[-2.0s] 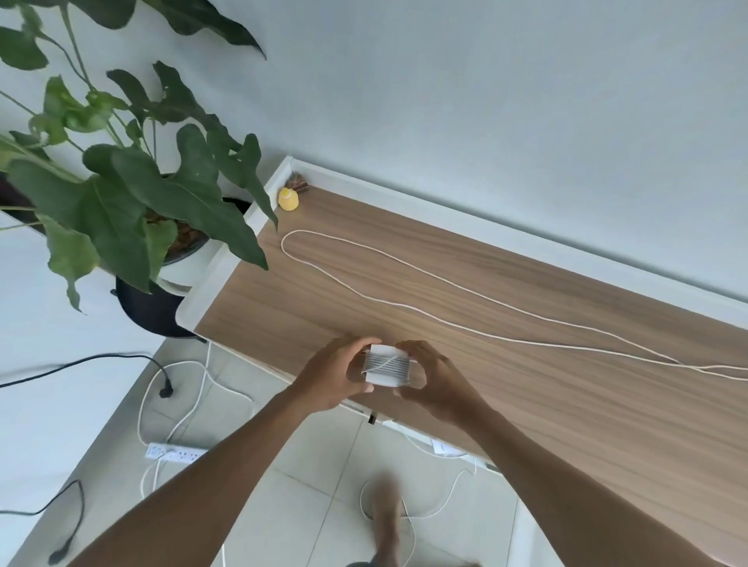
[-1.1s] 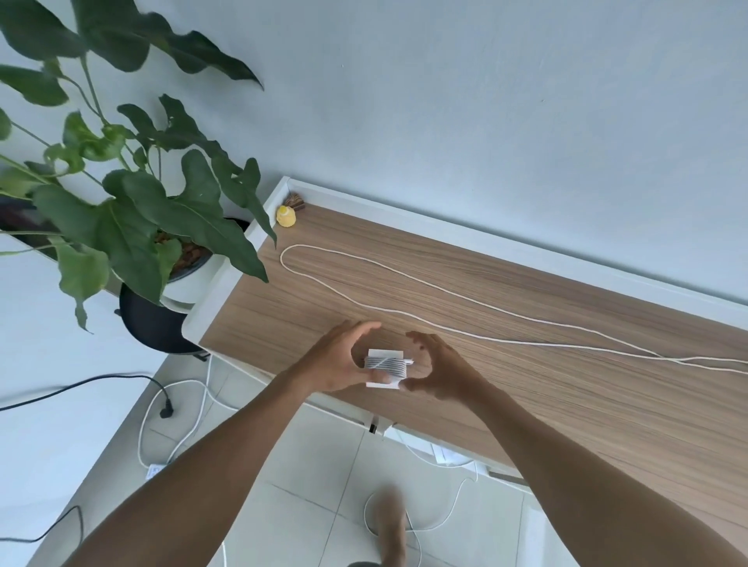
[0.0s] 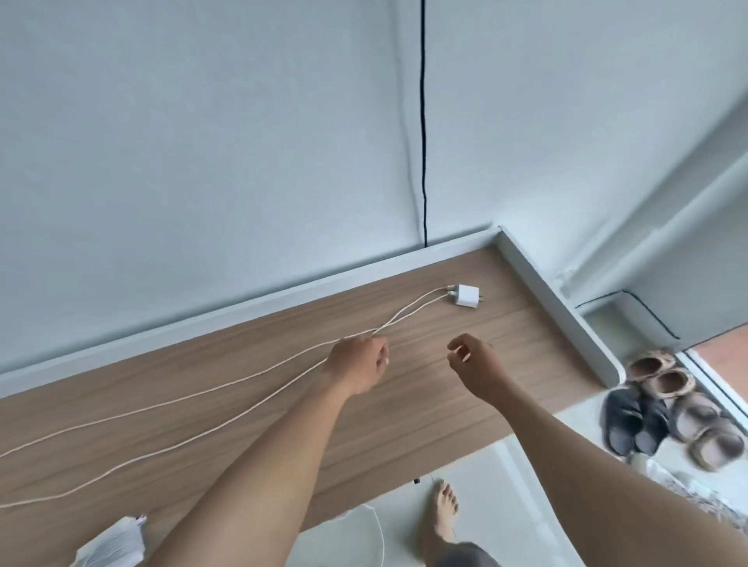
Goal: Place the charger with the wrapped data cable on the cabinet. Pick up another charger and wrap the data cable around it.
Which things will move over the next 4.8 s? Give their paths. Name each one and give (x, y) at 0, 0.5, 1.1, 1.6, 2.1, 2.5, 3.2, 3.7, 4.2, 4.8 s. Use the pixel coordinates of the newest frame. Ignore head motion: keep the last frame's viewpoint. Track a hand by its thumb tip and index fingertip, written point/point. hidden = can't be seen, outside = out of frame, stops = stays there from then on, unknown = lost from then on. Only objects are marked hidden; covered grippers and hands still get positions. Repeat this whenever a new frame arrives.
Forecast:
white two-prong charger: (467, 296) (469, 295) (465, 272) (406, 218) (274, 306) (239, 310) (210, 258) (224, 312) (205, 303) (186, 300)
white data cable: (234, 415) (234, 415) (259, 405) (359, 343) (325, 372) (318, 378) (307, 382) (302, 372) (312, 370) (305, 382)
left hand: (384, 356)/(384, 357) (468, 308)/(465, 278) (472, 284)/(459, 268) (402, 219)/(414, 227) (269, 307)/(280, 293) (235, 315)/(240, 300) (199, 254)/(218, 266) (201, 304)/(228, 303) (198, 295)/(198, 301) (180, 283)/(191, 309)
right hand: (451, 357)/(449, 353) (498, 315)/(495, 304) (492, 303)/(481, 302) (405, 274)/(399, 285) (307, 287)/(317, 297) (251, 263)/(258, 281) (254, 307)/(238, 308) (262, 274)/(254, 286) (194, 249)/(202, 268) (176, 274)/(186, 294)

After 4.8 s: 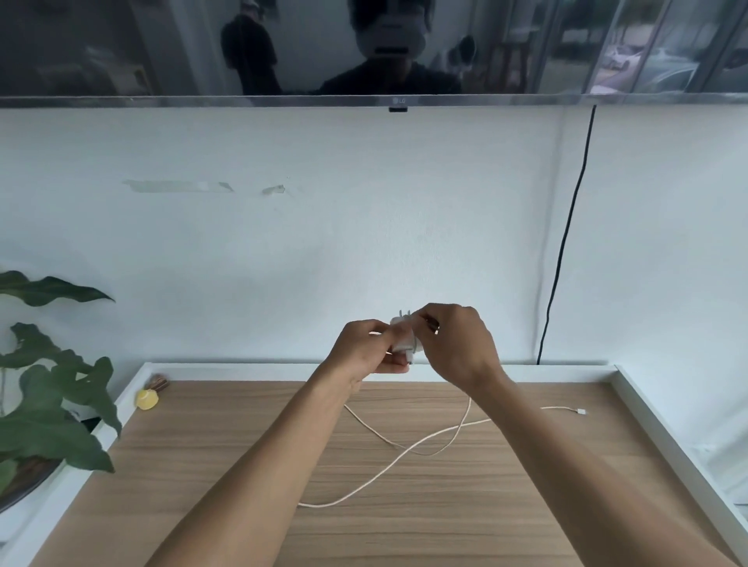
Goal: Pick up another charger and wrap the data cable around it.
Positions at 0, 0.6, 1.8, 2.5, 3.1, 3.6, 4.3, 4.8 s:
white two-prong charger: (404, 334) (423, 320) (402, 339) (407, 356) (428, 333) (415, 320) (382, 341) (402, 331)
white data cable: (411, 448) (410, 462) (416, 453) (417, 450) (430, 458) (425, 460) (436, 469) (456, 451)
left hand: (410, 322)/(404, 341) (414, 311)/(420, 329) (392, 331)/(402, 348) (402, 346)/(413, 346) (414, 330)/(423, 322) (404, 318)/(409, 314) (390, 344)/(394, 335) (388, 328)/(396, 318)
right hand: (417, 316)/(413, 329) (421, 359)/(420, 380) (419, 329)/(408, 328) (424, 342)/(419, 342) (439, 321)/(422, 321) (409, 347)/(407, 374) (405, 341)/(412, 359) (415, 313)/(401, 322)

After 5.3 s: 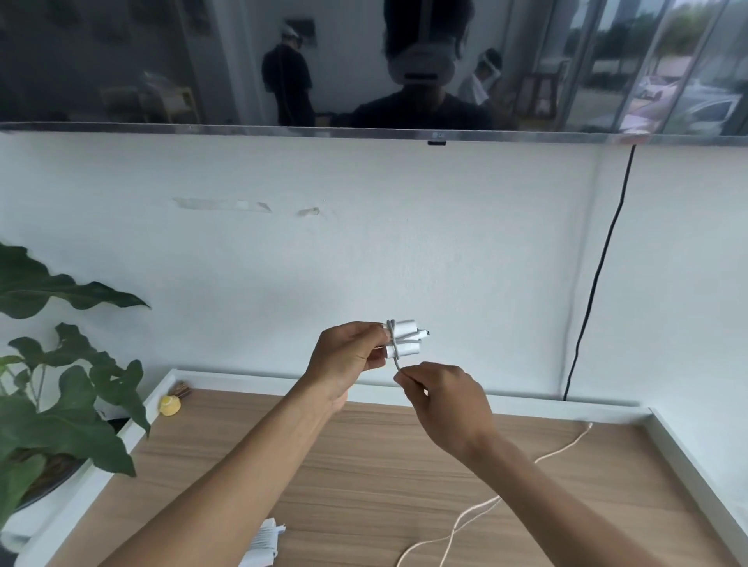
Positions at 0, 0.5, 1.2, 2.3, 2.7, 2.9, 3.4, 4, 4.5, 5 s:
white two-prong charger: (403, 339) (412, 353) (417, 372) (416, 387) (405, 352) (396, 353) (410, 384) (403, 349) (390, 365) (418, 372)
white data cable: (462, 518) (464, 508) (470, 489) (488, 496) (476, 516) (498, 493) (506, 434) (489, 502) (520, 466) (514, 486)
left hand: (387, 334)/(393, 336) (404, 356)/(402, 351) (400, 366)/(410, 366) (401, 379)/(407, 379) (385, 347)/(399, 355) (383, 347)/(384, 356) (405, 376)/(402, 380) (383, 343)/(397, 352) (388, 357)/(384, 357) (402, 362)/(410, 363)
right hand: (401, 374)/(404, 391) (409, 366)/(412, 376) (419, 342)/(414, 353) (419, 351)/(414, 364) (406, 375)/(419, 403) (402, 382)/(401, 398) (419, 354)/(417, 366) (403, 371)/(399, 389) (409, 362)/(405, 373) (425, 338)/(423, 354)

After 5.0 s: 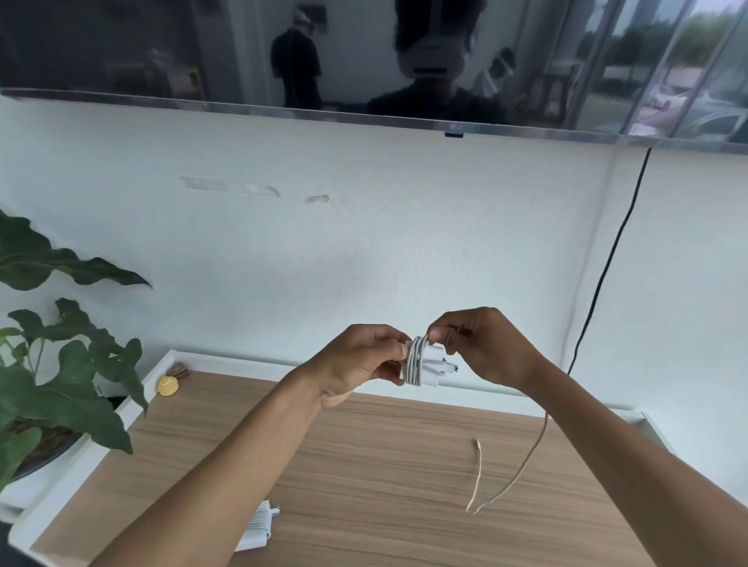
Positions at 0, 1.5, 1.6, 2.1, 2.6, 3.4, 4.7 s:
white two-prong charger: (423, 362) (404, 313) (400, 317) (389, 286) (382, 306) (404, 308) (398, 316)
white data cable: (514, 477) (401, 312) (397, 316) (380, 289) (377, 307) (400, 309) (395, 317)
left hand: (408, 352)/(416, 353) (398, 301)/(394, 306) (386, 305)/(392, 307) (371, 281)/(382, 293) (367, 299)/(367, 304) (382, 303)/(400, 312) (379, 310)/(388, 320)
right hand: (432, 329)/(430, 344) (431, 295)/(420, 305) (415, 295)/(427, 290) (400, 311)/(399, 332) (398, 325)/(403, 345) (404, 331)/(399, 356) (411, 351)/(403, 364)

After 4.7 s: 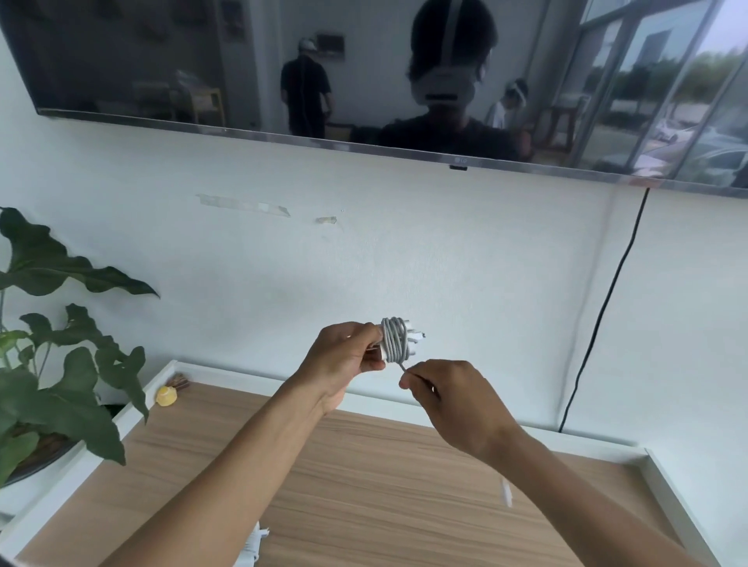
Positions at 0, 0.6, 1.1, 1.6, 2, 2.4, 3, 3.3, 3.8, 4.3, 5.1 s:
white two-prong charger: (397, 339) (434, 370) (436, 374) (412, 346) (406, 345) (402, 347) (410, 356) (402, 351) (396, 354) (405, 355) (464, 350)
white data cable: (394, 340) (432, 370) (429, 373) (410, 347) (404, 345) (401, 348) (410, 357) (401, 350) (394, 355) (405, 356) (463, 351)
left hand: (379, 332)/(387, 342) (421, 358)/(423, 361) (420, 365)/(436, 368) (395, 344)/(407, 356) (392, 346)/(390, 314) (397, 349)/(405, 322) (406, 363)/(408, 336) (400, 358)/(398, 335) (393, 361)/(393, 335) (403, 361)/(401, 335) (456, 360)/(463, 330)
right hand: (408, 375)/(401, 387) (456, 333)/(450, 348) (440, 346)/(441, 365) (416, 378)/(411, 395) (417, 374)/(412, 369) (416, 371)/(415, 359) (429, 365)/(431, 366) (422, 370)/(416, 353) (413, 367)/(410, 361) (419, 365)/(421, 355) (486, 360)/(482, 355)

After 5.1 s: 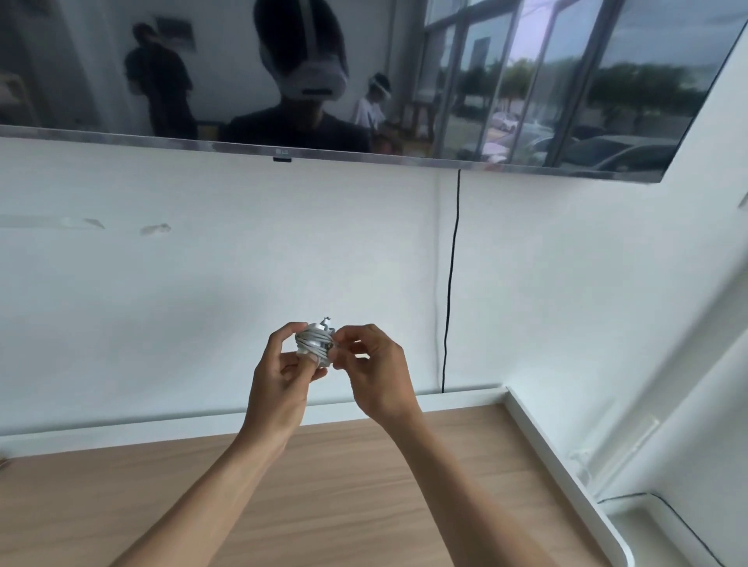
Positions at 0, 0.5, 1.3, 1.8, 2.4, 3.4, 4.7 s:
white two-prong charger: (316, 344) (325, 350) (311, 359) (306, 356) (309, 355) (282, 373) (271, 388)
white data cable: (314, 345) (324, 350) (310, 359) (305, 356) (308, 357) (281, 373) (269, 388)
left hand: (311, 355)/(311, 325) (321, 355)/(321, 330) (307, 366)/(308, 341) (302, 367)/(306, 339) (305, 364)/(308, 340) (280, 380)/(280, 356) (269, 396)/(266, 372)
right hand: (337, 349)/(332, 345) (348, 351)/(340, 344) (336, 361)/(327, 353) (326, 361)/(322, 355) (324, 364)/(322, 358) (304, 375)/(296, 370) (294, 392)/(288, 386)

